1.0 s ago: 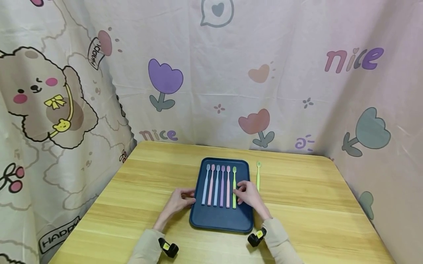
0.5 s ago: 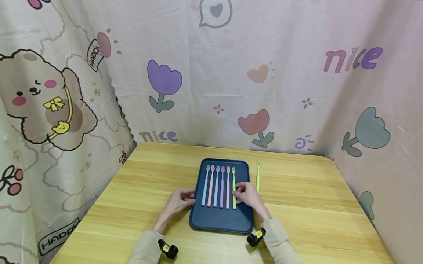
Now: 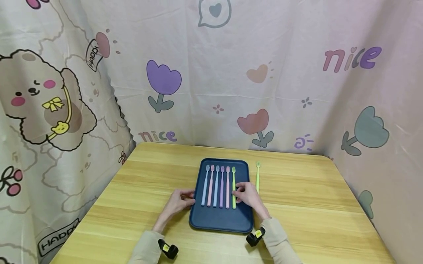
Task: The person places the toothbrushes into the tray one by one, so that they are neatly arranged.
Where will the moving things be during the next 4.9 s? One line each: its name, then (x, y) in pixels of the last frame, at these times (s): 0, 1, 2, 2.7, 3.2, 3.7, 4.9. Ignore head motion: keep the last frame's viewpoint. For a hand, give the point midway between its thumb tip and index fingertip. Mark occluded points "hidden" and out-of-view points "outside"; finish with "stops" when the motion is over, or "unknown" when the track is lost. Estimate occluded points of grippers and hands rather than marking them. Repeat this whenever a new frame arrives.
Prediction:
light green toothbrush: (258, 180) (258, 180) (257, 180) (259, 188) (259, 188) (260, 188) (251, 183)
right hand: (230, 190) (238, 184) (256, 182) (255, 190) (256, 192) (257, 192) (248, 186)

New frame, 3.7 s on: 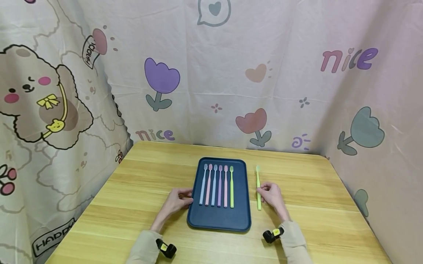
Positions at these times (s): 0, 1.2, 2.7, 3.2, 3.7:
light green toothbrush: (258, 187) (249, 182) (237, 187) stops
right hand: (255, 192) (246, 185) (232, 189) stops

